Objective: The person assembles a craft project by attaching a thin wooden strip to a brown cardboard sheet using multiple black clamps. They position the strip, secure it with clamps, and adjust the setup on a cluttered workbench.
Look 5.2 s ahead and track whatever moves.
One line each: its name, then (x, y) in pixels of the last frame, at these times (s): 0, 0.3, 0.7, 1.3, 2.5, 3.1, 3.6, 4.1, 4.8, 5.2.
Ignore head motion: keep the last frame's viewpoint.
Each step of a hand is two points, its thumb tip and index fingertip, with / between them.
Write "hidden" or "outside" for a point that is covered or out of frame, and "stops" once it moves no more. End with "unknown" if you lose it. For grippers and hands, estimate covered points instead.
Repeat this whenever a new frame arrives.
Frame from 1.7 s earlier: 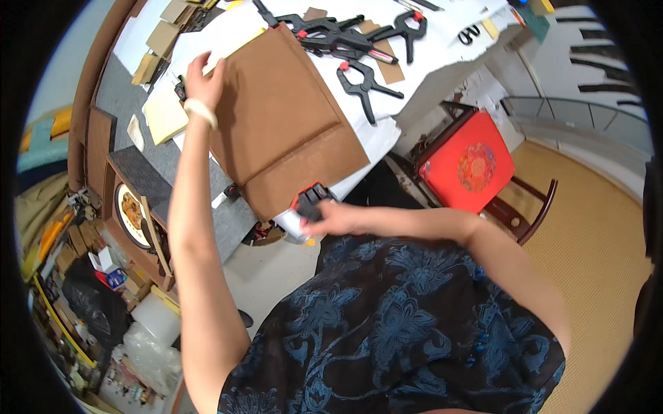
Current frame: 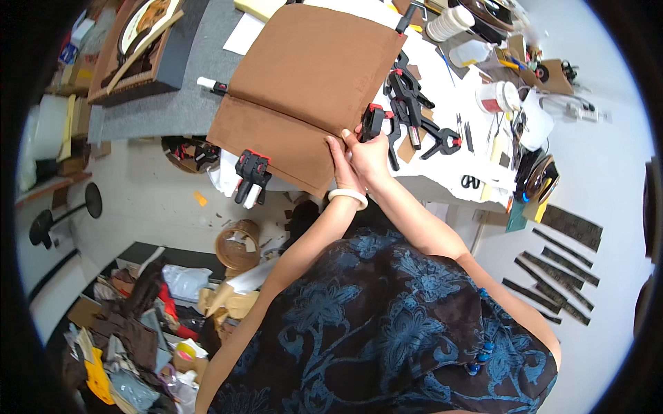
small black spring clamp with red tips: (371, 122) (369, 121) (361, 147) (342, 141) (344, 159) hidden hidden hidden hidden hidden
left hand: (326, 136)/(360, 128) (321, 130)/(340, 123) (316, 132)/(320, 121) (317, 132)/(330, 128) (338, 158)/(345, 154) (204, 187)/(206, 185) (202, 169)/(203, 170) (195, 178)/(195, 177) (218, 155)/(220, 155) (201, 143)/(199, 148)
right hand: (345, 133)/(356, 136) (349, 136)/(356, 138) (364, 135)/(374, 157) (343, 130)/(361, 153) (353, 140)/(357, 145) (285, 225)/(277, 221) (282, 227)/(283, 220) (261, 232)/(263, 227) (261, 231)/(265, 229) (265, 225)/(269, 224)

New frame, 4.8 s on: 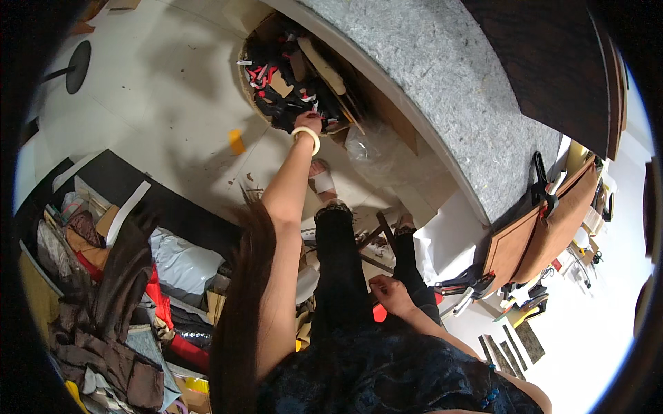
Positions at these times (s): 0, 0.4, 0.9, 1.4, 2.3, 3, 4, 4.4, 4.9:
small black spring clamp with red tips: hidden (295, 86) (287, 130) (524, 330) (524, 271) (536, 253) stops
left hand: (315, 116)/(315, 115) (299, 83)/(290, 86) (294, 120)/(289, 112) (503, 345)/(515, 346) (497, 286)/(496, 279) (537, 413)/(543, 395) (517, 286)/(517, 280) (455, 300)/(454, 295) (377, 293)/(380, 287)
right hand: (375, 286)/(374, 280) (382, 281)/(381, 277) (366, 308)/(361, 301) (528, 332)/(511, 330) (523, 280)/(517, 267) (531, 259)/(537, 258) (530, 250)/(540, 244) (541, 261)/(540, 260) (603, 205)/(607, 200)

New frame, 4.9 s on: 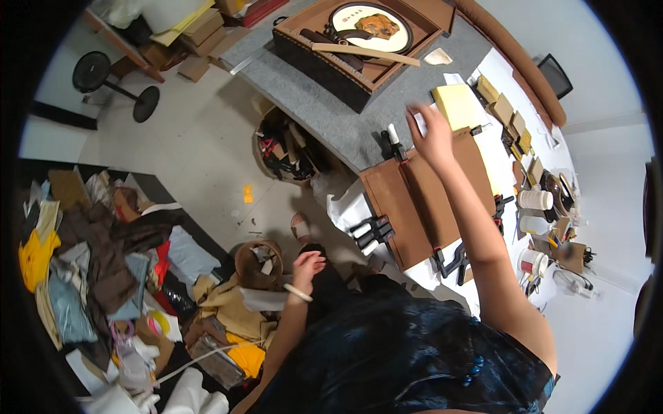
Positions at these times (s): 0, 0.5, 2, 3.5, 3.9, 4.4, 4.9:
brown cardboard sheet: (423, 202) (423, 202) (433, 195) stops
thin wooden strip: (366, 53) (400, 39) (460, 221) stops
left hand: (315, 253)/(318, 251) (302, 219)/(307, 218) (439, 244)/(429, 223) (444, 247)/(448, 215) unknown
right hand: (411, 118)/(414, 115) (429, 66)/(429, 62) (459, 222)/(460, 223) (461, 223)/(461, 225) (459, 223)/(459, 225) (459, 223)/(458, 226) (465, 215)/(459, 213)

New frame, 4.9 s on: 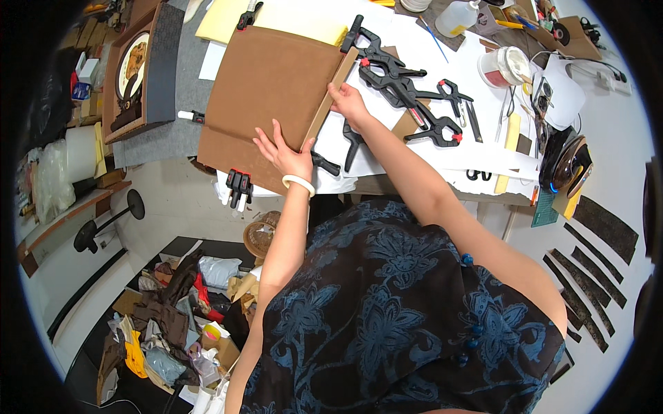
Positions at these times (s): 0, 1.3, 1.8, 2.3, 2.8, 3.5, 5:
small black spring clamp with red tips: (352, 33) (350, 38) (350, 40) (396, 33) stops
right hand: (326, 86)/(325, 88) (343, 13)/(351, 31) (350, 17)/(352, 29) (360, 62)/(366, 62) (329, 83)/(337, 83) (328, 82)/(333, 85) (328, 87)/(324, 86)

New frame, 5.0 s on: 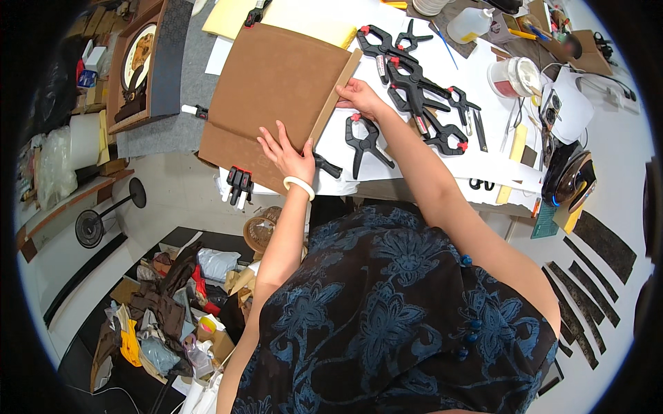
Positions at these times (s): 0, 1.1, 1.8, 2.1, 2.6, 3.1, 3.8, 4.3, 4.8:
brown cardboard sheet: (275, 101) (271, 112) (260, 116) (256, 118) (251, 116) (251, 117) (252, 116) (256, 115) (250, 122)
thin wooden strip: (334, 100) (327, 109) (315, 113) (308, 117) (303, 116) (304, 114) (300, 115) stops
small black spring clamp with red tips: (410, 38) (410, 38) (410, 38) (410, 38) (414, 42) (360, 77) (347, 69) stops
small black spring clamp with red tips: (461, 102) (461, 102) (461, 102) (461, 102) (461, 102) (461, 102) (461, 102) (464, 100) (340, 106)
left hand: (310, 142)/(280, 122) (315, 112)/(318, 102) (300, 117)/(307, 107) (293, 121)/(300, 112) (288, 122)/(295, 115) (292, 120)/(297, 112) (286, 120)/(295, 109) (289, 118)/(296, 110) (290, 114)/(288, 108)
right hand: (334, 87)/(331, 86) (327, 90)/(327, 92) (373, 102)/(376, 102) (377, 126)/(385, 120) (425, 45)/(425, 34) (361, 93)/(381, 95) (461, 53)/(463, 53) (465, 115)/(475, 105) (325, 115)/(330, 110)

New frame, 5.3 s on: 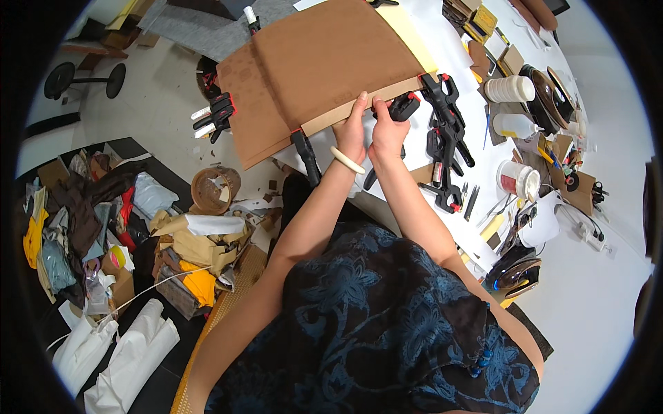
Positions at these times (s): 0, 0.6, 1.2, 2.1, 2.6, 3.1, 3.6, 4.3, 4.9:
small black spring clamp with red tips: (306, 155) (306, 155) (306, 155) (306, 155) (316, 149) (317, 148) (320, 149) (319, 147) (321, 143)
small black spring clamp with red tips: (402, 107) (402, 104) (386, 117) (357, 124) (355, 120) (348, 138) (329, 123) (334, 131) (334, 131)
left hand: (362, 95)/(360, 97) (326, 132)/(294, 94) (331, 135)/(307, 103) (297, 131)/(305, 129) (314, 123)/(313, 119) (310, 119)/(310, 121) (309, 120)/(313, 118) (277, 121)/(296, 114) (283, 123)/(304, 120)
right hand: (376, 98)/(380, 107) (376, 97)/(380, 106) (359, 111)/(366, 107) (329, 123)/(340, 123) (328, 118)/(340, 119) (334, 140)/(351, 152) (316, 130)/(345, 142) (349, 155)/(351, 156) (325, 161)/(323, 161)

